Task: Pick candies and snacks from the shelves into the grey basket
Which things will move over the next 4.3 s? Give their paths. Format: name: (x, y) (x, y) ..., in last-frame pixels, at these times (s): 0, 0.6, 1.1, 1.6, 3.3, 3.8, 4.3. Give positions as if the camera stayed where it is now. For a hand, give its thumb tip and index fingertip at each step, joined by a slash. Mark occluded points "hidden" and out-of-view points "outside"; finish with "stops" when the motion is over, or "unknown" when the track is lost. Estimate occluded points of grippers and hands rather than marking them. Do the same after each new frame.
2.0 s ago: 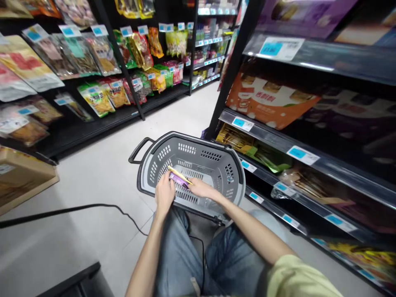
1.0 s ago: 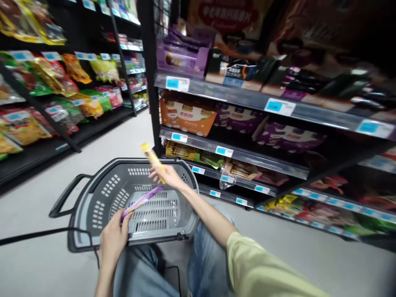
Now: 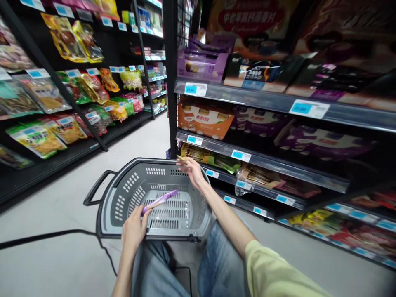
yellow snack bar: (183, 160) (195, 161) (207, 154) hidden hidden hidden hidden
right hand: (184, 163)/(183, 159) (188, 161)/(193, 161) (199, 151)/(201, 153) unknown

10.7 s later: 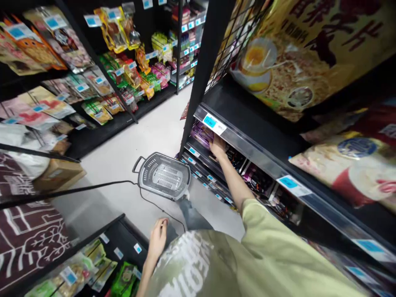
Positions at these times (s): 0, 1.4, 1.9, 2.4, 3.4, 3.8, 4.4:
purple snack bar: hidden (172, 191) (174, 193) (170, 205) (163, 205) (162, 214) (157, 222)
purple snack bar: hidden (207, 137) (180, 191) (176, 202) (172, 202) (171, 215) (169, 224)
purple snack bar: hidden hidden (210, 131) (210, 138) (183, 197) (196, 201) (192, 206)
left hand: (167, 222)/(170, 221) (174, 184)/(177, 185) (181, 186)/(178, 183) (180, 199)/(176, 195) (177, 205)/(175, 192) (174, 216)/(171, 197) (168, 218)/(165, 204)
right hand: (210, 140)/(212, 134) (209, 143)/(209, 139) (212, 139)/(211, 135) (216, 143)/(216, 144) (183, 209)/(183, 208) (200, 216)/(199, 204) (186, 196)/(186, 193)

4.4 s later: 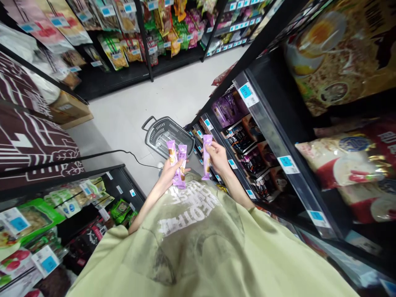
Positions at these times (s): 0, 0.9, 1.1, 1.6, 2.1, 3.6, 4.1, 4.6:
purple snack bar: (173, 161) (180, 166) (181, 164) (203, 162) (208, 173) (165, 172) (171, 166) (173, 166)
purple snack bar: (182, 165) (197, 159) (209, 155) (208, 169) (214, 172) (169, 170) (175, 164) (177, 164)
purple snack bar: (207, 155) (203, 161) (216, 158) (213, 168) (220, 169) (174, 168) (179, 162) (181, 163)
purple snack bar: hidden hidden hidden hidden hidden (228, 111) (237, 136) (232, 138)
left hand: (184, 159)/(181, 152) (185, 161)/(183, 153) (186, 161)/(188, 150) (210, 178)/(208, 178) (221, 173)/(227, 158) (173, 164)/(168, 162) (177, 156)/(174, 155) (178, 156)/(176, 154)
right hand: (205, 146)/(203, 145) (196, 159)/(198, 157) (210, 153)/(210, 151) unknown

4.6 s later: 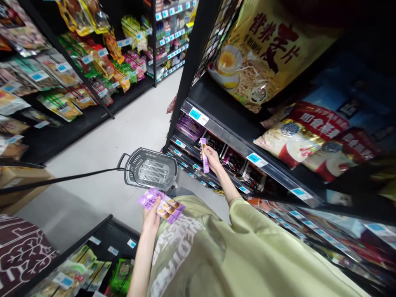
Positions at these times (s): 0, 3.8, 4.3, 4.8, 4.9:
purple snack bar: (160, 210) (151, 211) (150, 208) (156, 209) (156, 205)
purple snack bar: (163, 205) (155, 205) (155, 201) (161, 203) (160, 199)
purple snack bar: (166, 201) (159, 198) (159, 195) (165, 197) (164, 194)
left hand: (161, 196)/(158, 194) (153, 196)/(151, 192) (153, 193)/(149, 190) (157, 194)/(154, 190) (160, 192)/(156, 188)

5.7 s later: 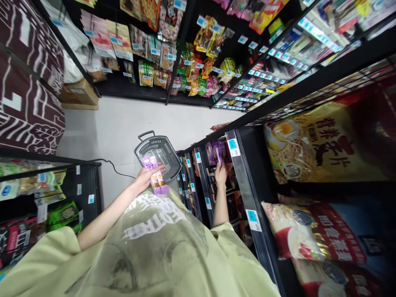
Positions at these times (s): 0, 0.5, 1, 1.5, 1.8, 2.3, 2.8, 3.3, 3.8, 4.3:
purple snack bar: (159, 175) (156, 176) (162, 178) (169, 172) (166, 176) (162, 171) (215, 157) (217, 151) hidden hidden
left hand: (162, 167)/(161, 164) (160, 168)/(158, 165) (165, 171)/(165, 167) (168, 176)/(168, 172) (163, 170)/(163, 170) (159, 168)/(159, 168) (158, 166)/(158, 164) (154, 162)/(156, 164) (153, 163)/(156, 166) (150, 163)/(154, 166)
right hand: (219, 163)/(221, 159) (216, 151)/(219, 151) (189, 164)/(186, 164) (170, 181)/(172, 172) (168, 182)/(167, 173) (169, 180)/(164, 171) (213, 169)/(217, 163) (222, 152)/(222, 152) (217, 151)/(222, 149) (216, 152)/(219, 152)

